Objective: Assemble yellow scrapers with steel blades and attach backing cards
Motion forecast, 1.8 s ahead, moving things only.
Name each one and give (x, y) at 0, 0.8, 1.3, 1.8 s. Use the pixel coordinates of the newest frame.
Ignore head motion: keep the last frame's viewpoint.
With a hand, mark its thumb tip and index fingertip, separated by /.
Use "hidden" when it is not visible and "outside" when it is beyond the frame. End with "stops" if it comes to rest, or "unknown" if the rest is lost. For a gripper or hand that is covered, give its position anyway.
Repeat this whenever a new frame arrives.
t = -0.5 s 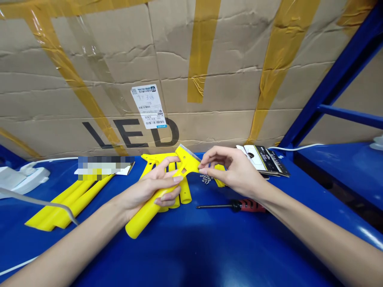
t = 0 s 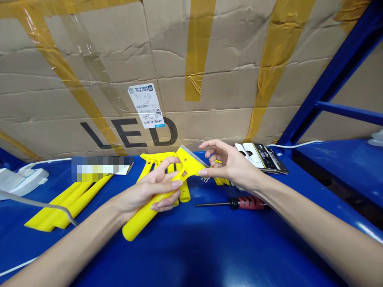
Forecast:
yellow scraper with steel blade: (160, 196) (159, 189) (160, 191) (167, 206)
small silver screw: hidden hidden (206, 180) (193, 168)
left hand: (185, 182)/(186, 163) (180, 171)/(177, 156) (182, 173)/(179, 157) (193, 189)/(189, 171)
right hand: (198, 175)/(199, 152) (212, 179)/(208, 181) (211, 183)/(208, 183) (201, 167)/(206, 168)

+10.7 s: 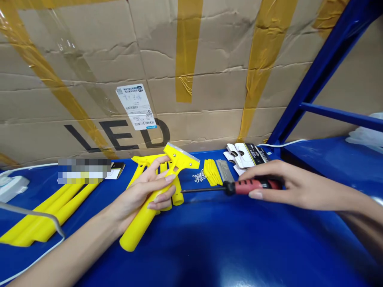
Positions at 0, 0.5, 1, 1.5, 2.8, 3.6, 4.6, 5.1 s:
yellow scraper with steel blade: (156, 199) (150, 201) (151, 203) (150, 202) (159, 216) (160, 213) (161, 216) (161, 212)
red and black screwdriver: hidden (244, 163) (238, 164) (235, 166) (229, 165) stops
left hand: (177, 177)/(173, 162) (171, 179)/(167, 165) (173, 179)/(169, 166) (172, 178)/(166, 165) (184, 185)/(167, 171) (182, 184)/(167, 169) (185, 186)/(169, 170) (187, 185)/(169, 170)

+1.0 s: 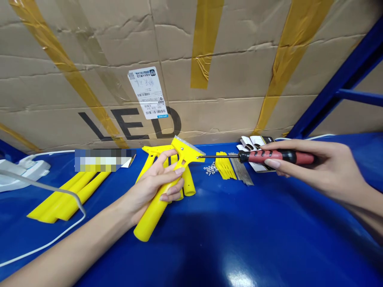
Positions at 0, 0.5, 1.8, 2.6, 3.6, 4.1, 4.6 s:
yellow scraper with steel blade: (165, 191) (163, 190) (174, 205) (174, 202) (176, 205) (176, 201) (176, 199)
red and black screwdriver: (259, 156) (256, 157) (250, 156) (250, 157) (254, 155) (254, 155) (252, 158)
left hand: (188, 169)/(182, 155) (186, 168)/(179, 154) (200, 175)/(181, 161) (198, 174)/(181, 158) (201, 176)/(183, 160) (204, 175)/(183, 160) (200, 172)/(181, 157)
right hand: (267, 161)/(262, 148) (267, 164)/(261, 151) (276, 149)/(272, 144) (277, 145)/(275, 145) (286, 144)/(281, 135) (278, 156)/(271, 141) (276, 148)/(266, 150)

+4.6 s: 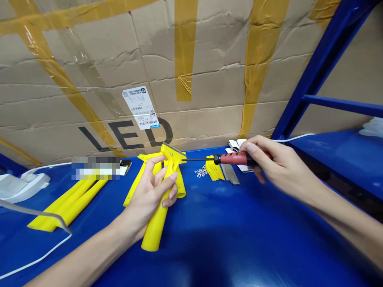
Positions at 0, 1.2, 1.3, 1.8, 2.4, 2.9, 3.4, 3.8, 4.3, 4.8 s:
yellow scraper with steel blade: (163, 198) (164, 199) (164, 198) (162, 204) (165, 206) (165, 208) (165, 206) (167, 206) (163, 202) (164, 202)
red and black screwdriver: (229, 159) (231, 164) (232, 163) (237, 157) (232, 160) (229, 159) (224, 160) (227, 159) (226, 155) (226, 154)
left hand: (184, 173)/(169, 161) (188, 176)/(173, 163) (189, 177)/(174, 163) (186, 176)/(173, 163) (187, 179)/(177, 166) (189, 180)/(176, 167) (185, 177)/(171, 161) (187, 179)/(174, 164) (186, 176)/(173, 159) (185, 177)/(173, 162)
right hand: (244, 149)/(241, 152) (233, 171)/(227, 159) (232, 166)/(228, 158) (242, 153)/(242, 149) (241, 161)/(242, 154) (236, 160)/(238, 153) (245, 144)/(243, 151) (248, 143)/(249, 149) (248, 149)/(245, 142) (246, 152)/(246, 143)

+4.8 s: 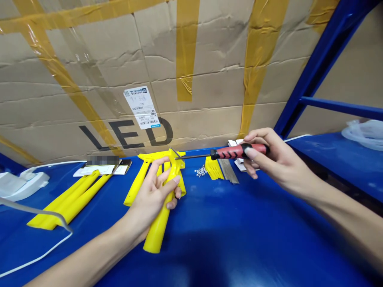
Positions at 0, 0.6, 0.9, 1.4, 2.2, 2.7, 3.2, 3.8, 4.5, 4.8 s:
red and black screwdriver: (226, 153) (224, 153) (225, 155) (225, 152) (226, 154) (226, 154) (224, 155) (225, 158) (227, 164) (226, 168)
right hand: (245, 151)/(246, 143) (244, 152)/(242, 141) (246, 147)/(241, 141) (246, 152)/(243, 137) (247, 148)/(243, 143) (246, 148)/(242, 143) (242, 154)/(241, 149) (236, 148)/(239, 161) (230, 164)/(227, 174) (229, 162)/(232, 177)

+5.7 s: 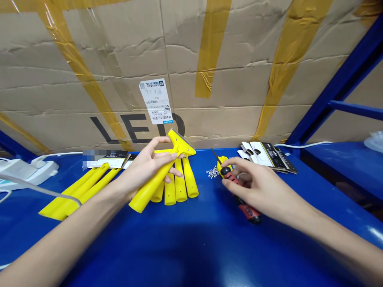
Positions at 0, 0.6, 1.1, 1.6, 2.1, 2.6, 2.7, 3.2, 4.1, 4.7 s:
yellow scraper with steel blade: (162, 172) (154, 175) (171, 184) (173, 185) (212, 179) (236, 186) (233, 187) (233, 168) (199, 159) (210, 156)
red and black screwdriver: (237, 191) (219, 201) stops
black and white backing card: (269, 156) (269, 156) (269, 156) (269, 156) (269, 157) (269, 158) (270, 158) (276, 142) (230, 184) (239, 177)
left hand: (183, 153)/(175, 141) (180, 155)/(175, 147) (203, 163)/(192, 151) (204, 162)/(194, 151) (244, 158)/(240, 166) (253, 151)/(248, 162) (250, 151)/(244, 163) (230, 147)/(224, 151) (203, 155)/(198, 150) (194, 143)/(198, 143)
right hand: (224, 180)/(220, 170) (215, 175)/(208, 173) (256, 197)/(242, 201) (255, 196)/(240, 203) (268, 157)/(268, 159) (266, 164)/(265, 152) (269, 164)/(264, 151) (285, 148)/(284, 147) (237, 186)/(242, 160) (244, 183)/(239, 160)

